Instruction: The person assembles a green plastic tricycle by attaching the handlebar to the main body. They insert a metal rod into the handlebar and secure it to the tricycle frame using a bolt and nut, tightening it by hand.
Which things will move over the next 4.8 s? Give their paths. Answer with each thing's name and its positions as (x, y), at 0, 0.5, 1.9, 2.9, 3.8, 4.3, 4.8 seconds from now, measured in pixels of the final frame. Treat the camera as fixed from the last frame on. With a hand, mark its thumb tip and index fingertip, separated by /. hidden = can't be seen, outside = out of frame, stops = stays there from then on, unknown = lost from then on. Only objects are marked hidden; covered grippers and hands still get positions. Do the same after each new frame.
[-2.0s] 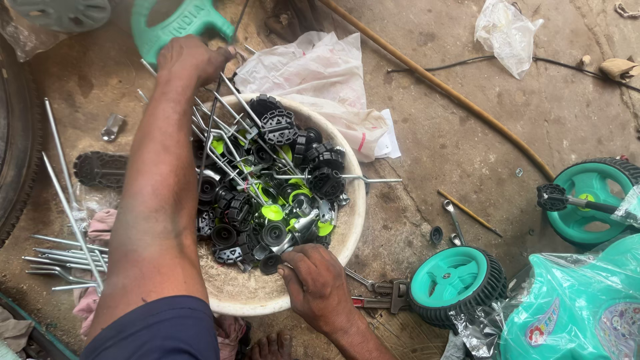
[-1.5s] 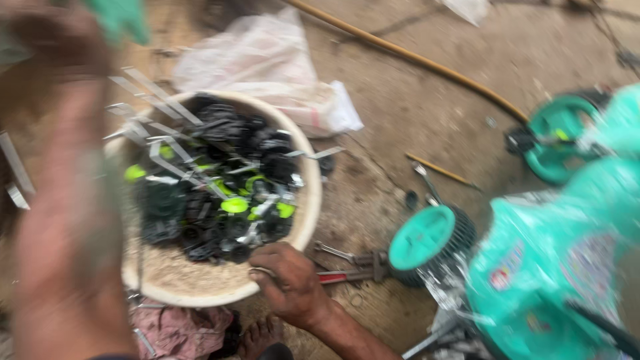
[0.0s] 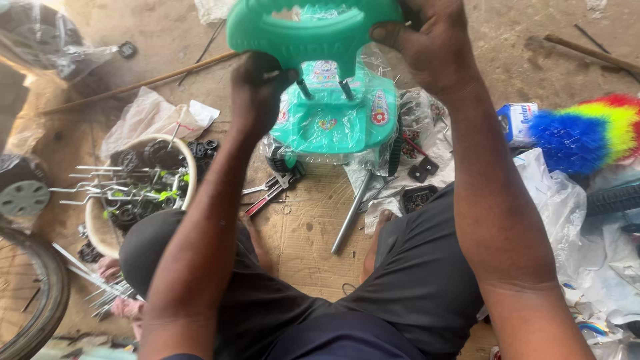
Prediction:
green plastic backrest marked INDIA: (312, 35) (312, 39) (302, 70) (301, 72) (329, 75) (340, 76) (344, 63)
left hand: (297, 68)/(289, 59) (291, 72)/(287, 66) (297, 97)/(292, 89) (275, 43)/(273, 33) unknown
right hand: (372, 27)/(371, 8) (357, 34)/(361, 25) (334, 75)/(333, 52) (318, 81)/(304, 53) (393, 117)/(396, 98) (373, 190)/(368, 184) (368, 183)/(365, 176)

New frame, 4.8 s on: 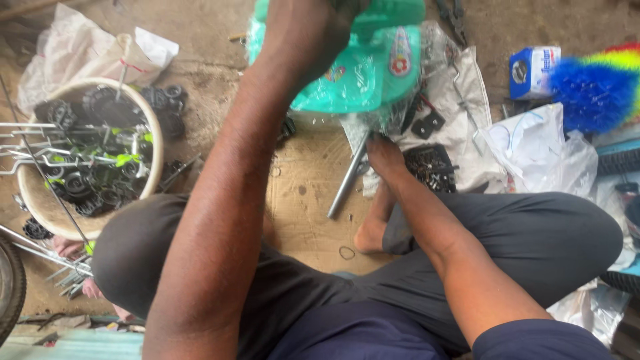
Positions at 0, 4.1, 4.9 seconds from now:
green plastic tricycle: (350, 68) (275, 16) outside
right hand: (373, 150)/(370, 142) outside outside

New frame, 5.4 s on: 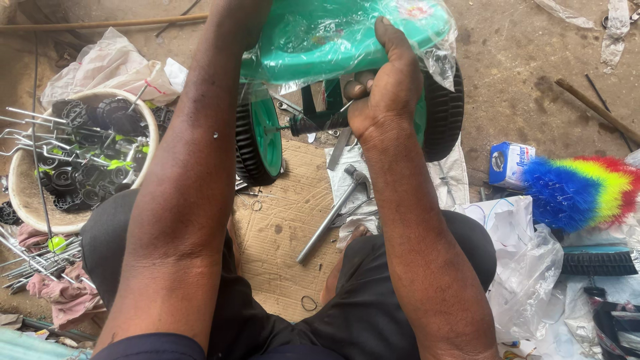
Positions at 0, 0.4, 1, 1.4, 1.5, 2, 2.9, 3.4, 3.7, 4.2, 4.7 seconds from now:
green plastic tricycle: (340, 38) (337, 39) (340, 41) (339, 48) (342, 50) (344, 45) (340, 51) (336, 53) (330, 51) (329, 47) (324, 49)
thin metal bolt: (346, 106) (351, 108) (362, 109) (356, 119) (359, 119) (363, 116) (365, 118) (364, 115) (356, 119) (353, 118) (348, 121)
right hand: (386, 25)/(375, 28) (389, 36)/(383, 40) (393, 37)/(392, 41) (384, 46)/(385, 52) (379, 55)/(379, 57) (381, 37)/(379, 41) (390, 35)/(386, 49) (380, 39)/(375, 52) (372, 42)/(370, 54) (365, 43)/(365, 55) (359, 49)/(358, 62)

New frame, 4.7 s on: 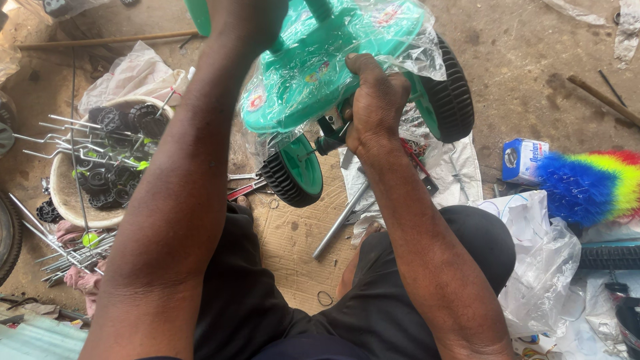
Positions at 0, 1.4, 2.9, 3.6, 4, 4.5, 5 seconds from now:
green plastic backrest marked INDIA: (290, 6) (265, 12) hidden (202, 13) (221, 13) (252, 4) (267, 7)
green plastic tricycle: (322, 62) (315, 66) (329, 83) (327, 84) (332, 88) (334, 87) (337, 95)
left hand: (282, 19)/(274, 9) (267, 15)/(259, 5) unknown
right hand: (353, 60)/(352, 72) (340, 63)/(344, 78) (359, 80)/(363, 91) (357, 82)/(359, 88) (367, 87)/(367, 90) (369, 87)/(368, 90) (372, 95)/(372, 100)

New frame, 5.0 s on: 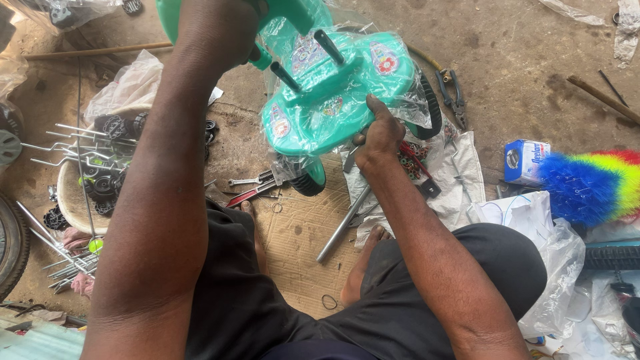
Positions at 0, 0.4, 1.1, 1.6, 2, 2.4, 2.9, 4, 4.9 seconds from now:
green plastic backrest marked INDIA: (262, 14) (285, 19) (305, 30) (344, 27) (356, 21) (358, 23) (358, 24) (355, 44) (369, 42)
green plastic tricycle: (335, 97) (336, 103) (364, 103) (370, 102) (368, 102) (370, 102) (370, 100) (365, 97) (380, 95)
left hand: (256, 7)/(257, 8) (294, 23)/(285, 8) (313, 45)/(308, 20) (362, 36)/(356, 18) (375, 31)/(372, 16) (380, 39)/(378, 24) (375, 36)/(374, 13) (367, 60)/(369, 38) (368, 72)/(373, 42)
right hand: (370, 97)/(370, 101) (374, 101)/(370, 110) (402, 107)/(394, 117) (406, 107)/(395, 121) (400, 106)/(393, 122) (398, 105)/(391, 122) (399, 104)/(390, 118) (387, 106)/(384, 124) (416, 100)/(411, 96)

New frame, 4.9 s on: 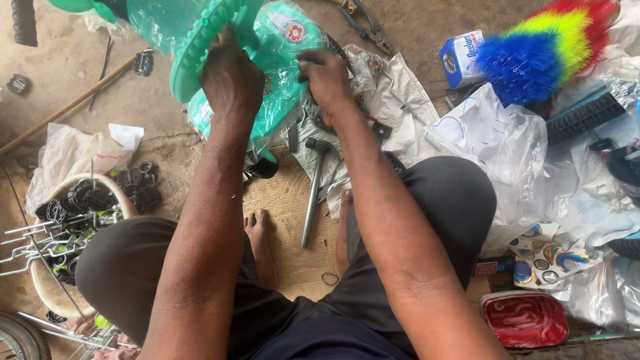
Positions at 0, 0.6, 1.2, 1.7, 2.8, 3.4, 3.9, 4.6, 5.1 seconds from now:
green plastic backrest marked INDIA: (220, 28) (199, 42) (144, 81) (150, 79) (163, 63) (177, 59) (184, 56) (188, 54) (180, 54)
green plastic tricycle: (262, 75) (254, 91) (231, 98) (233, 99) (222, 101) (226, 100) (222, 95) (218, 92) (215, 93)
thin metal bolt: hidden hidden hidden (247, 75) (219, 63) (220, 61) (216, 62) hidden hidden
left hand: (237, 58)/(224, 26) (224, 63)/(216, 28) (195, 60)/(198, 59) (202, 58)/(202, 63) (209, 56)/(192, 55) (210, 65)/(196, 55) (210, 64)/(204, 64) (212, 72)/(207, 62) (202, 65)/(201, 62)
right hand: (297, 64)/(294, 61) (275, 98)/(275, 108) (270, 118)/(284, 118) (250, 86)/(245, 72) (229, 69)/(219, 64) (228, 65)/(217, 65) (223, 65)/(219, 63) (221, 63)/(214, 67) (245, 87)/(250, 88)

